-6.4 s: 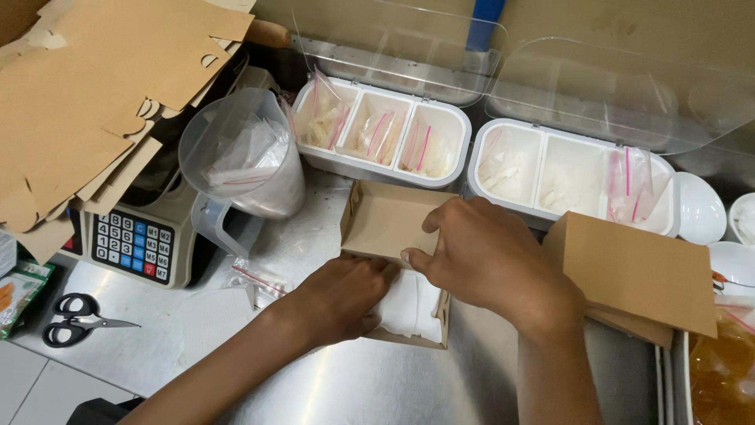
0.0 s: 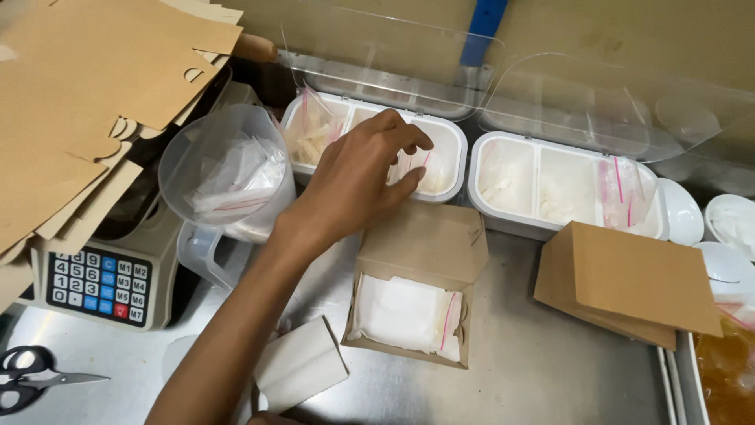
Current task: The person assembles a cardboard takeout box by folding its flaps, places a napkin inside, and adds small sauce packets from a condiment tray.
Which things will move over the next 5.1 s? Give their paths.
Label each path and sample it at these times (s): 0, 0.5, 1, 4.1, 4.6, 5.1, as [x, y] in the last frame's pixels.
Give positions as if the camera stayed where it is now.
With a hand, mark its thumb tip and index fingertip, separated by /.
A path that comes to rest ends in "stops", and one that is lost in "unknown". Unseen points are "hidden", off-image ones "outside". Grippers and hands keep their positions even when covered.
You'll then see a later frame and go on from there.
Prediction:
open cardboard takeout box: [415, 281] [415, 281] [415, 281] [426, 269] [426, 261] [425, 280]
pale condiment zip packet: hidden hidden hidden [474, 307] [476, 304] [478, 322]
left hand: [416, 169]/[424, 151] [412, 154]/[433, 141] [393, 140]/[408, 125] [459, 329]/[460, 329] [460, 328]/[461, 325] [475, 342]/[458, 328]

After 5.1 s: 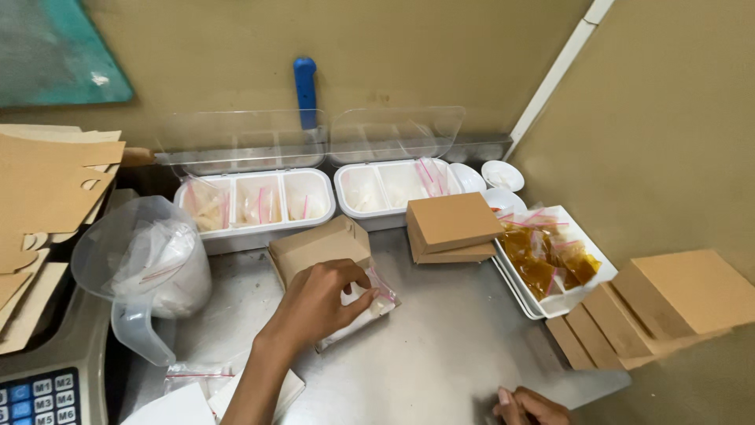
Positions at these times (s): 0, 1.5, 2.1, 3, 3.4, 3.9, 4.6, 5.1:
amber sauce packet: hidden [459, 236] [352, 236] [382, 256] [384, 250] [382, 256] [374, 249] [356, 283]
left hand: [375, 292]/[364, 293] [388, 277]/[392, 258] [343, 237]/[342, 228] [373, 261]/[373, 244] [373, 257]/[370, 234] [373, 266]/[366, 232] [361, 251]/[357, 234] [353, 261]/[363, 272]

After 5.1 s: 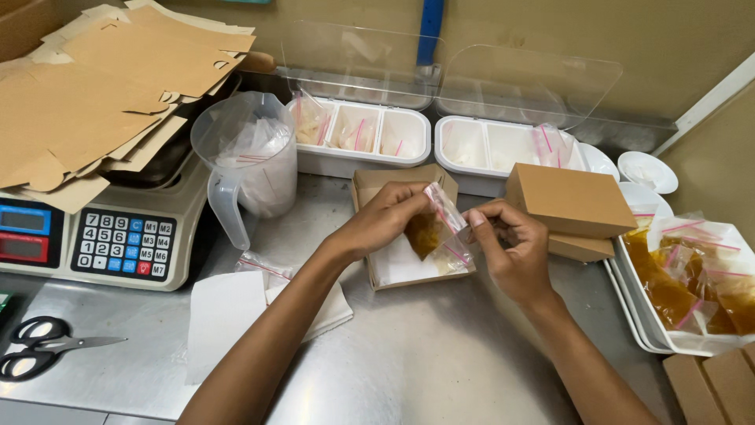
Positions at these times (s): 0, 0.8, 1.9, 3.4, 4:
open cardboard takeout box: [410, 230] [410, 230] [411, 221] [413, 214] [415, 224]
amber sauce packet: [432, 227] [430, 254] [442, 245] [443, 254] [429, 252]
white powder zip packet: hidden hidden hidden [572, 116] [505, 139]
closed brown cardboard box: [571, 201] [571, 201] [550, 198] [565, 209] [565, 209]
left hand: [436, 200]/[444, 216] [435, 240]/[439, 243] [435, 244]/[438, 250] [436, 233]/[452, 236] [432, 201]/[449, 169]
right hand: [474, 214]/[466, 221] [471, 214]/[463, 223] [563, 179]/[570, 157] [587, 116]/[584, 117] [529, 131]/[511, 139]

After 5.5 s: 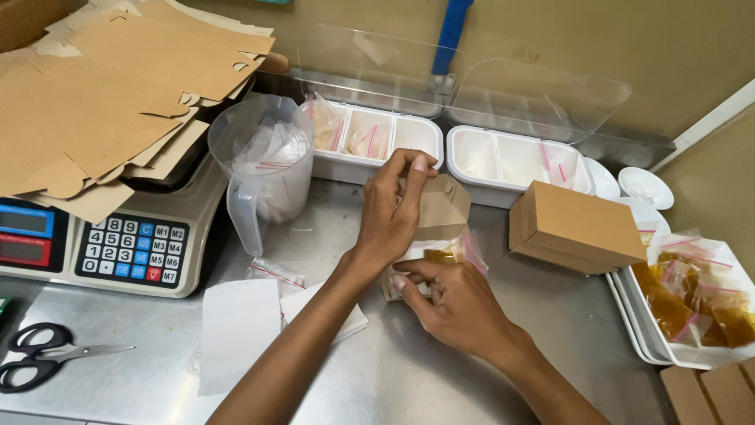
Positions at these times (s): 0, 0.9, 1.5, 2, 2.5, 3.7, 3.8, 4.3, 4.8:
white powder zip packet: hidden hidden hidden [589, 163] [630, 110] [412, 258] [409, 257] [394, 268] [412, 285]
left hand: [422, 161]/[434, 169] [425, 163]/[439, 170] [431, 163]/[446, 172] [460, 185]/[469, 187] [452, 185]/[459, 187] [368, 140]/[388, 152] [370, 139]/[387, 152] [388, 150]/[388, 162] [391, 190]/[355, 165]
right hand: [402, 278]/[396, 269] [405, 285]/[402, 293] [592, 154]/[593, 151] [578, 164]/[577, 173] [638, 113]/[625, 144] [430, 261]/[432, 282] [424, 267]/[428, 287] [393, 285]/[404, 275] [504, 226]/[495, 231]

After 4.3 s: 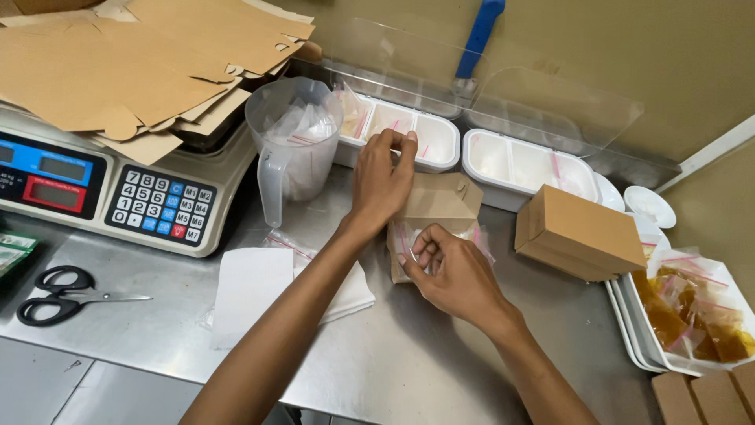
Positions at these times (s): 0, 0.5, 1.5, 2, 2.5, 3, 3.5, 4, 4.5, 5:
open cardboard takeout box: [434, 224] [434, 224] [430, 234] [443, 223] [431, 227] [487, 292] [504, 326] [508, 334] [505, 335] [502, 339]
white powder zip packet: [408, 244] outside stops
left hand: [412, 136]/[409, 149] [409, 177]/[377, 150] [395, 210]/[381, 167] [437, 221]/[429, 173] [462, 312]/[389, 214] [490, 401]/[456, 286] outside/[438, 330] outside/[453, 345] outside/[453, 338] outside/[450, 336]
right hand: [404, 263]/[415, 256] [516, 216]/[506, 221] [483, 215]/[473, 223] [486, 206]/[471, 220] [469, 229]/[466, 223] [530, 299]/[521, 276] [571, 375]/[541, 346] [548, 385]/[561, 339] [542, 403]/[558, 351] [545, 409]/[557, 356]

